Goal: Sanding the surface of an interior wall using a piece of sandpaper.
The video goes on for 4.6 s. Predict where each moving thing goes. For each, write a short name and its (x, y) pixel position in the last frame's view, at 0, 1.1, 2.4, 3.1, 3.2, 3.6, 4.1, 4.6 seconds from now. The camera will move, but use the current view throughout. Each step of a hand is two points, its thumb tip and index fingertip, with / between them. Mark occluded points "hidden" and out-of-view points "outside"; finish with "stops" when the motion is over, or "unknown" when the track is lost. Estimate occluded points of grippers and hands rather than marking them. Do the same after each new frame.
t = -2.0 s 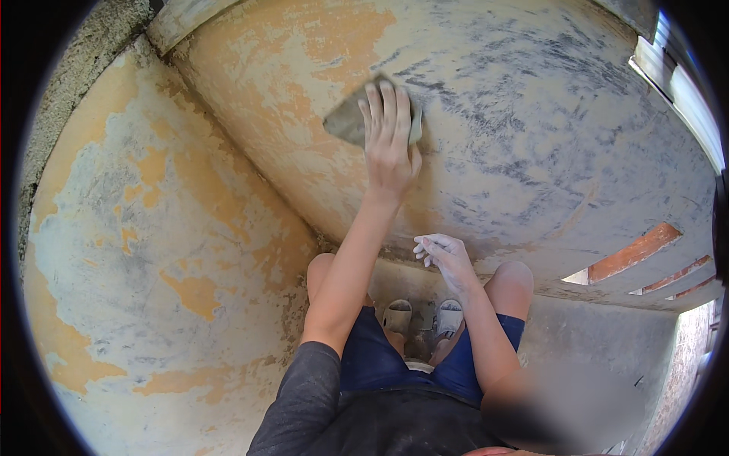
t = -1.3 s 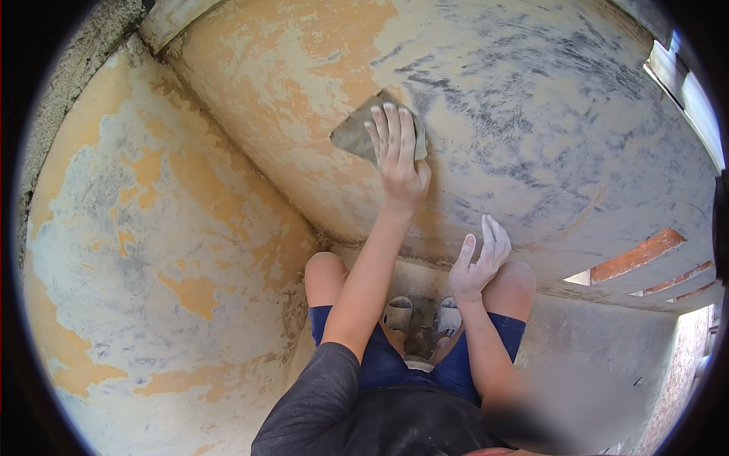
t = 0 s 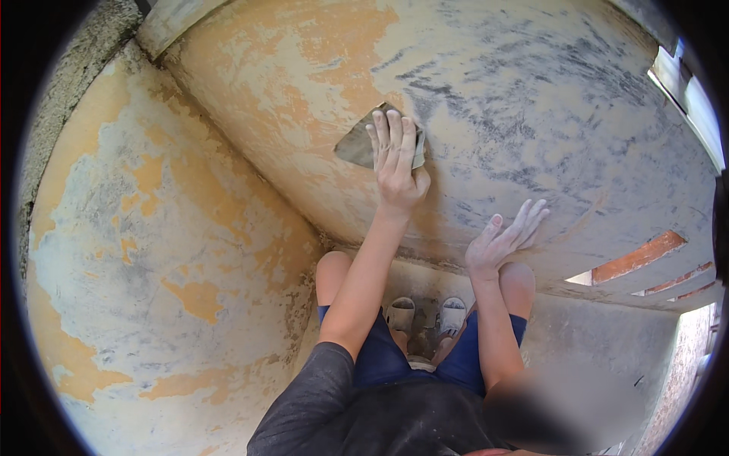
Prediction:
gray-green sandpaper sheet: (374, 138) (368, 108) (365, 111) (364, 110) (358, 88) (359, 90) (366, 113) (362, 113)
left hand: (408, 144)/(404, 115) (400, 120)/(400, 82) (393, 131)/(402, 90) (391, 121)/(398, 79) (391, 111)/(396, 67) (390, 119)/(399, 69) (394, 135)/(403, 93) (390, 132)/(397, 90)
right hand: (499, 214)/(532, 198) (496, 190)/(526, 172) unknown

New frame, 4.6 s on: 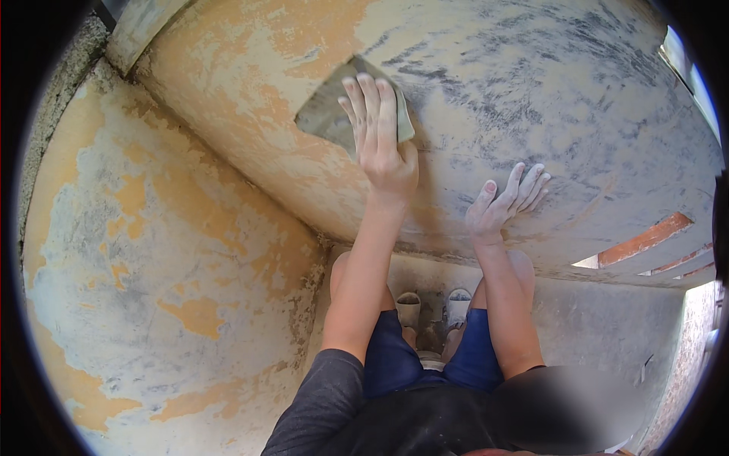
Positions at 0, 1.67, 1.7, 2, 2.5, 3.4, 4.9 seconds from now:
gray-green sandpaper sheet: (346, 107) (348, 97) (355, 113) (346, 96) (347, 97) (345, 95) (341, 86)
left hand: (379, 125)/(383, 79) (384, 124)/(393, 75) (388, 135)/(397, 89) (381, 119)/(389, 67) (382, 121)/(391, 71) (377, 114)/(385, 62) (372, 106)/(371, 51)

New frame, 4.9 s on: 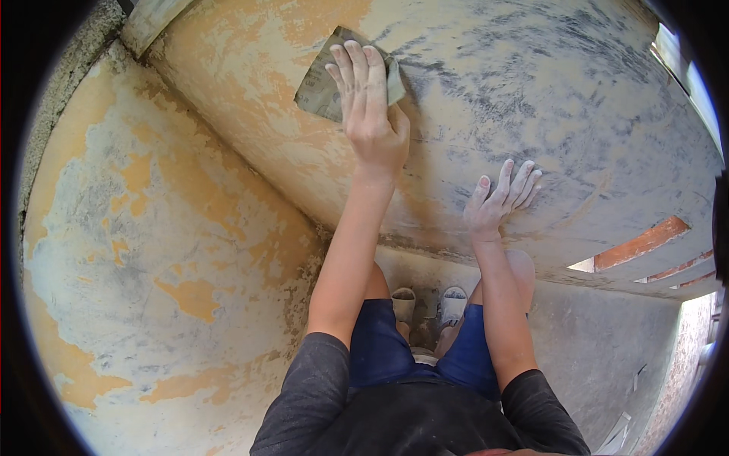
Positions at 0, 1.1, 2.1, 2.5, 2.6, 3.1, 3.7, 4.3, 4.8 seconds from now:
gray-green sandpaper sheet: (343, 79) (355, 126) (357, 134) (355, 132) (353, 139) (350, 126) (342, 94) (348, 169) (383, 195)
left hand: (372, 98)/(372, 46) (379, 149)/(387, 110) (378, 152)/(388, 110) (380, 152)/(391, 112) (376, 154)/(387, 117) (375, 143)/(387, 103) (375, 114)/(384, 63) (320, 171)/(342, 155) (345, 184)/(366, 174)

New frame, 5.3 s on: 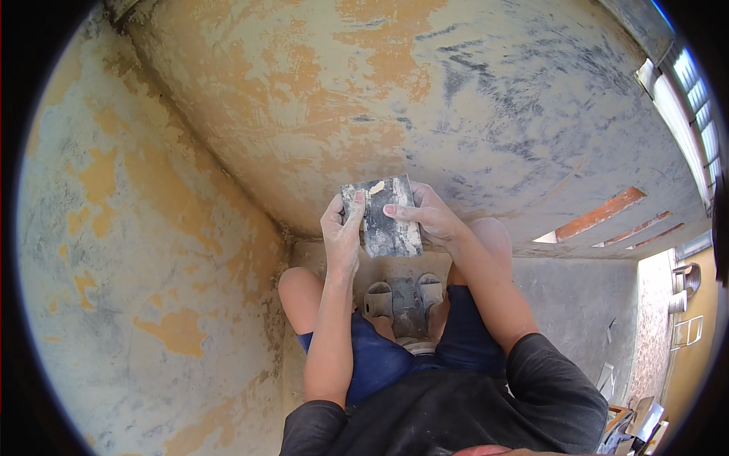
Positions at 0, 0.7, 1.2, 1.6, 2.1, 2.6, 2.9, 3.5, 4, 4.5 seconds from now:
gray-green sandpaper sheet: (385, 214) (388, 217) (392, 210) (401, 207) (405, 206) (405, 199) (408, 196) (452, 81) (426, 115) (486, 40)
left hand: (358, 193)/(367, 192) (359, 186)/(355, 185) (368, 178)/(365, 178) (378, 183)/(376, 177) (398, 211)/(395, 191) (398, 206)/(398, 197) (395, 201)/(400, 195) (387, 157)/(329, 137) (390, 160)/(327, 138) (386, 161)/(322, 139)
right hand: (385, 208)/(376, 196) (388, 201)/(374, 190) (395, 204)/(386, 200) (400, 202)/(393, 195) (406, 199)/(398, 194) (395, 209)/(398, 201) (396, 209)/(401, 196) (427, 92)/(436, 92) (412, 113)/(422, 115) (459, 41)/(461, 43)

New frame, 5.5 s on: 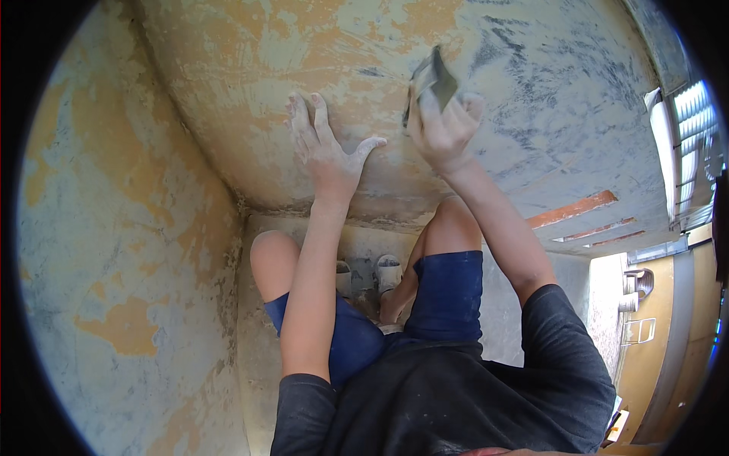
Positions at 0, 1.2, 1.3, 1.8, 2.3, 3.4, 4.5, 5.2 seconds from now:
gray-green sandpaper sheet: (431, 83) (438, 93) (474, 46) (539, 17) (477, 49) (502, 15) (434, 67) (433, 89)
right hand: (435, 79)/(434, 63) (431, 88)/(434, 85) (453, 48)/(455, 51) (490, 28)/(498, 7) (459, 49)/(464, 45) (472, 18)/(476, 6) (419, 84)/(419, 74) (435, 86)/(435, 70)

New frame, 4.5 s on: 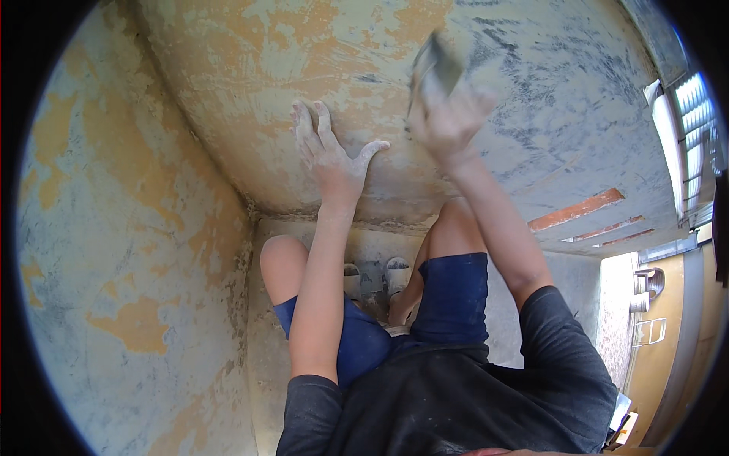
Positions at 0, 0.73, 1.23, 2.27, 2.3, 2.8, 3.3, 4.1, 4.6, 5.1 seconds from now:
gray-green sandpaper sheet: (434, 71) (435, 92) (435, 89) (488, 35) (460, 59) (431, 97) (442, 52) (435, 74) (492, 22) (505, 19)
right hand: (421, 88)/(419, 77) (437, 89)/(436, 73) (432, 91)/(429, 73) (443, 77)/(441, 61) (434, 82)/(433, 68) (426, 98)/(426, 79) (436, 74)/(433, 51) (431, 87)/(427, 66) (454, 44)/(452, 15) (472, 32)/(478, 4)

